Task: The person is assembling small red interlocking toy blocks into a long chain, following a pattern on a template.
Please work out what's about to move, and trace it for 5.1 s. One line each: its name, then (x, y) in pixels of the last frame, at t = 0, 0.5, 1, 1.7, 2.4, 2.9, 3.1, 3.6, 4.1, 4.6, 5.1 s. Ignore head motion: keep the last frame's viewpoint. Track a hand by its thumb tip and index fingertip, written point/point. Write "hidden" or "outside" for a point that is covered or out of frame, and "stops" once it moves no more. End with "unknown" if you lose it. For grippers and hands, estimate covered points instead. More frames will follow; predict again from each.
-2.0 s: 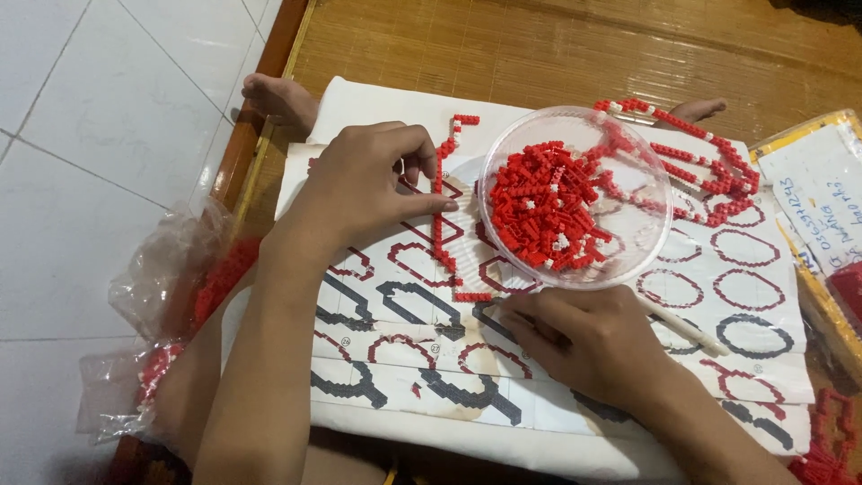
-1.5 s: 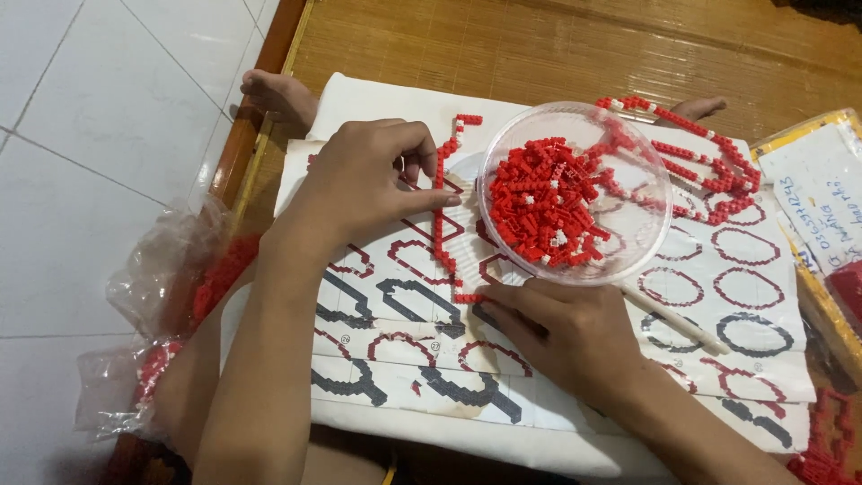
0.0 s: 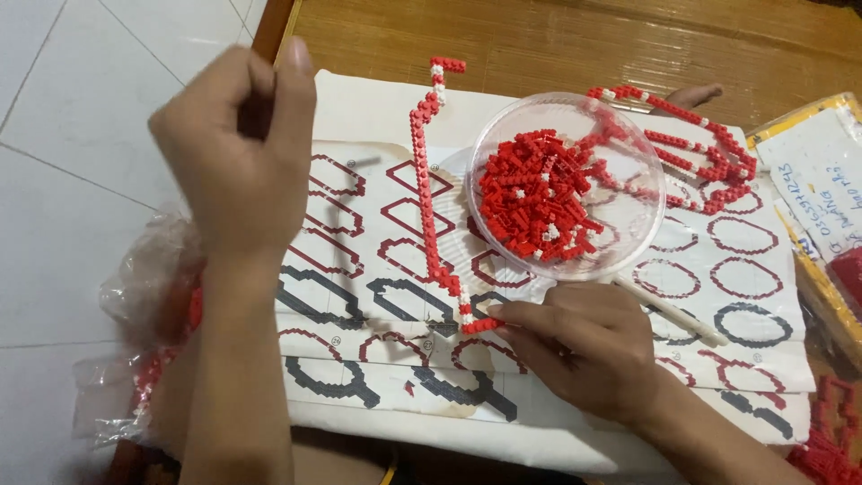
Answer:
long red and white block chain: (426, 195) (430, 196) (425, 189) (367, 223) (281, 239) (292, 278) (300, 282) (288, 309) (270, 316) (337, 464) (293, 421)
small red block: (485, 323) (482, 327) (478, 338) (456, 337) (445, 320) stops
left hand: (305, 52)/(290, 141) (466, 344)/(461, 325) (457, 346)/(461, 339) (435, 343)/(442, 343) (412, 341)/(408, 336) (435, 369)/(438, 357) (434, 367)/(442, 358) (423, 364)/(435, 385) (433, 372)/(436, 383) (429, 394)/(426, 378) (420, 380)/(408, 383)
right hand: (500, 328)/(497, 310) (498, 332)/(497, 315) (482, 348)/(476, 336) (453, 351)/(458, 346) (455, 324)/(445, 309) (448, 379)/(441, 348) (454, 368)/(446, 352) (457, 375)/(442, 345) (462, 379)/(449, 347) (440, 384)/(433, 374) (437, 377)/(426, 370)

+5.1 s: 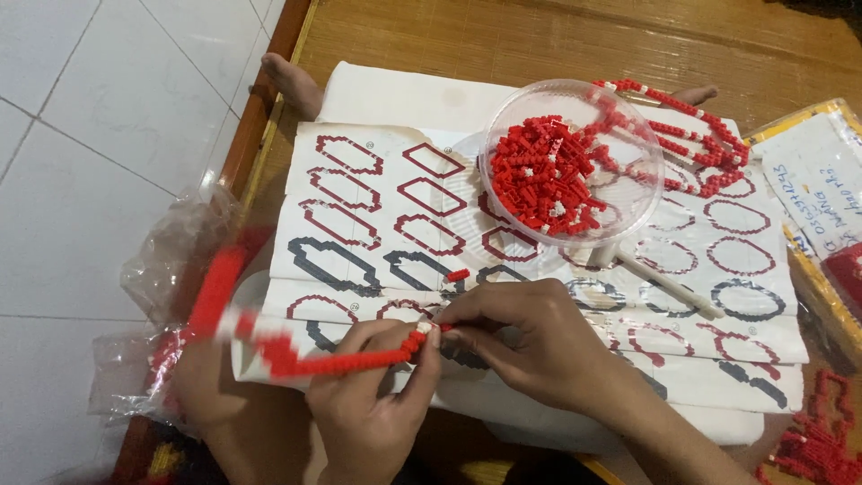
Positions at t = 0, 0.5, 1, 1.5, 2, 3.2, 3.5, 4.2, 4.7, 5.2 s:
long red and white block chain: (317, 365) (251, 267) (258, 234) (228, 237) (216, 203) (340, 174) (339, 174) (341, 175) (335, 178) (360, 168)
small red block: (458, 275) (458, 275) (456, 284) (461, 287) (449, 285) (427, 289) (426, 289) (435, 283) stops
left hand: (433, 331)/(423, 334) (376, 326)/(367, 318) (358, 322)/(353, 314) (342, 320)/(329, 305) (339, 297)/(328, 280) (403, 283)/(407, 281) (405, 282)/(407, 280) (408, 281)/(412, 278) (410, 281)/(413, 279) (423, 285)/(407, 275)
right hand: (449, 331)/(438, 325) (463, 272)/(450, 250) (461, 287)/(454, 279) (471, 288)/(461, 282) (455, 289)/(442, 282) (443, 287)/(427, 279) (442, 283)/(430, 279) (442, 287)/(427, 278) (440, 287)/(424, 277) (445, 292)/(441, 276)

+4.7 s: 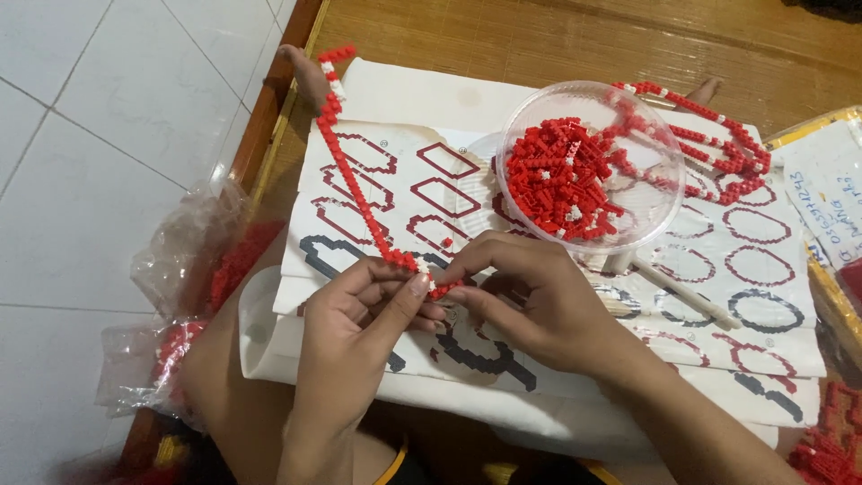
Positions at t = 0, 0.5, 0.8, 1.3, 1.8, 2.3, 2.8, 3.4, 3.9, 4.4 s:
long red and white block chain: (349, 178) (374, 167) (390, 184) (458, 209) stops
small white mallet: (673, 287) (673, 287) (673, 287) (652, 264) (603, 304) (556, 312) (642, 273) (668, 269) (682, 276) (682, 276)
small red block: (447, 288) (452, 286) (459, 291) (512, 300) stops
left hand: (423, 284)/(425, 281) (436, 288)/(419, 277) (446, 295)/(389, 217) (511, 301)/(498, 254) (499, 305)/(501, 275) (495, 315)/(499, 276) (454, 289)/(464, 234) (563, 147)/(564, 131) (418, 135)/(423, 132) (400, 129)/(405, 130)
right hand: (454, 291)/(438, 281) (458, 297)/(454, 280) (638, 254)/(647, 248) (655, 259)/(670, 243) (623, 323)/(610, 305) (599, 314)/(549, 308) (659, 296)/(644, 278) (681, 283)/(681, 265) (610, 266)/(615, 238) (615, 236)/(608, 235)

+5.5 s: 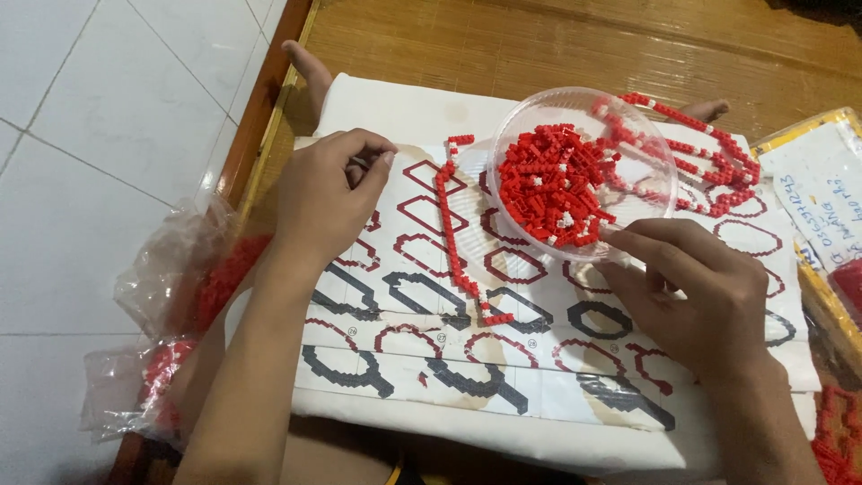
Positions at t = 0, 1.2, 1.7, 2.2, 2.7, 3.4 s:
long red and white block chain: (447, 229) (443, 230) (404, 184) (389, 193) (302, 256) (362, 385)
small red block: (500, 319) (492, 320) (472, 319) (453, 314) (452, 300) (470, 289)
left hand: (389, 155)/(396, 155) (407, 218)/(406, 220) (460, 316)/(451, 312) (441, 311)/(445, 316) (431, 305)/(416, 290) (444, 303)/(432, 305)
right hand: (599, 262)/(612, 245) (501, 327)/(494, 311) (485, 324)/(478, 311) (457, 322)/(454, 315) (460, 313)/(457, 282) (469, 304)/(468, 289)

